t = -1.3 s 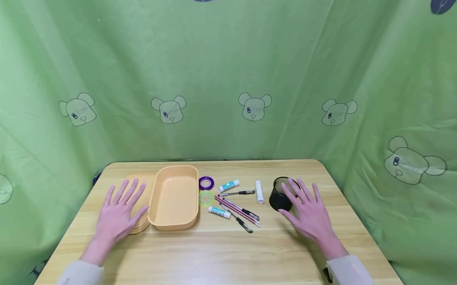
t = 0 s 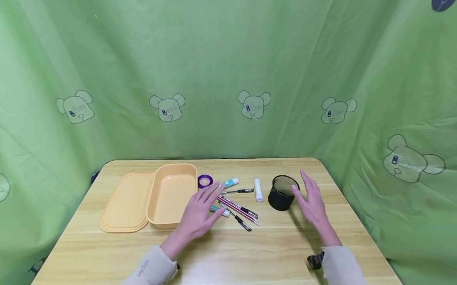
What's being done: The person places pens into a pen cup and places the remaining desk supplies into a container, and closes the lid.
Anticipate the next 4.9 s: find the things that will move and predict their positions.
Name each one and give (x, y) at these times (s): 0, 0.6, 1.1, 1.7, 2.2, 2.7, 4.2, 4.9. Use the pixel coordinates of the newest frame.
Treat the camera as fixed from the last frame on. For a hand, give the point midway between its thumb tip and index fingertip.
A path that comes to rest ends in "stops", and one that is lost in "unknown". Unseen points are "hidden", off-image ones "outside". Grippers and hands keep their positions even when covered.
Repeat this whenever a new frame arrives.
white and teal glue stick: (229, 184) (229, 184) (229, 184) (229, 184) (229, 184) (229, 184) (227, 181) (223, 174)
white and teal glue stick: (219, 211) (219, 211) (219, 211) (219, 211) (215, 210) (215, 210) (211, 204) (212, 202)
left hand: (235, 195) (246, 192) (247, 200) (244, 206) (246, 209) stops
right hand: (307, 177) (304, 181) (297, 184) (294, 185) stops

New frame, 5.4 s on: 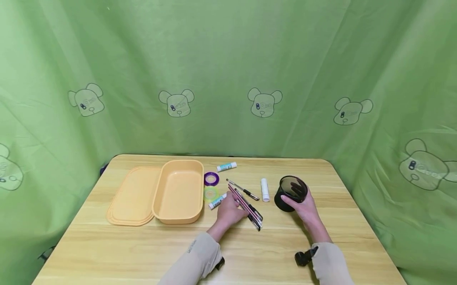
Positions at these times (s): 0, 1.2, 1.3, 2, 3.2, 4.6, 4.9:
black-capped gel pen: (248, 216) (242, 217) (243, 217) (240, 216) (243, 210) (253, 192) (254, 190)
white and teal glue stick: (226, 166) (221, 156) stops
left hand: (254, 205) (253, 207) (253, 207) (252, 208) (254, 202) (263, 186) (265, 184)

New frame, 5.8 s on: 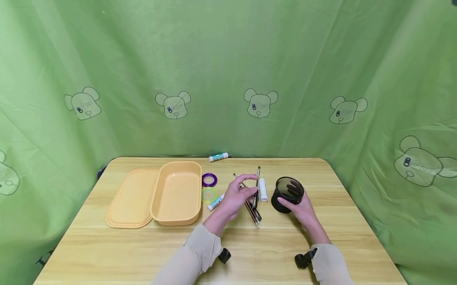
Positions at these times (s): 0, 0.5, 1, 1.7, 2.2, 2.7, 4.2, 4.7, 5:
black-capped gel pen: (256, 188) (256, 188) (255, 186) (257, 180) (258, 176) (266, 171) (277, 177) (276, 181) (277, 183)
left hand: (269, 182) (268, 182) (270, 184) (268, 178) (269, 172) (277, 167) (289, 174) (288, 177) (288, 179)

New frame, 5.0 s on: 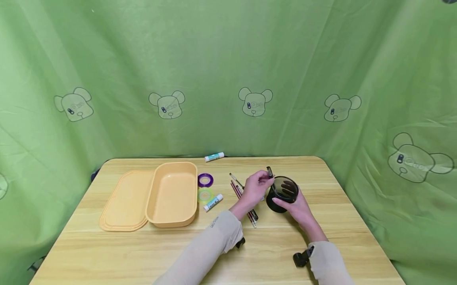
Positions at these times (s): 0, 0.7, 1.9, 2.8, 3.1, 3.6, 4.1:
black-capped gel pen: (252, 211) (252, 211) (252, 211) (248, 203) stops
black-capped gel pen: (238, 182) (238, 182) (238, 182) (244, 186) (251, 183) stops
red striped pencil: (248, 215) (248, 215) (248, 215) (237, 205) (232, 204) stops
red striped pencil: (251, 213) (251, 213) (251, 213) (244, 200) stops
left hand: (284, 178) (284, 178) (250, 194) stops

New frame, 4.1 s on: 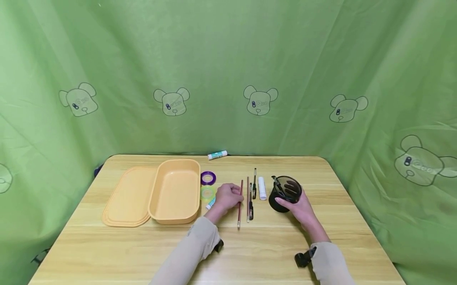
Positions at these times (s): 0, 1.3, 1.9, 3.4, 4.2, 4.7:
red striped pencil: (240, 204) (245, 189) (245, 187) (248, 182) (250, 179) (254, 178)
left hand: (253, 193) (257, 179) (256, 174) (262, 180) (263, 176) (267, 177)

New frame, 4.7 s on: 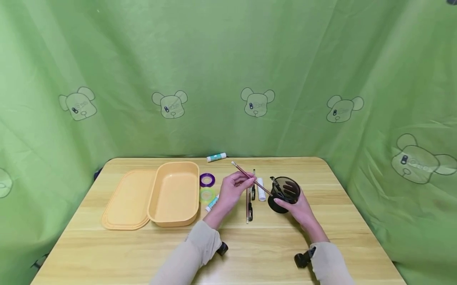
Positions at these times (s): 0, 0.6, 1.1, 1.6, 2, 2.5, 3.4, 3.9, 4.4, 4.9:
red striped pencil: (252, 179) (261, 178) (269, 183) (275, 189) stops
left hand: (265, 177) (272, 176) (281, 181) (285, 185) (286, 186) (278, 186) (258, 193) (259, 197) stops

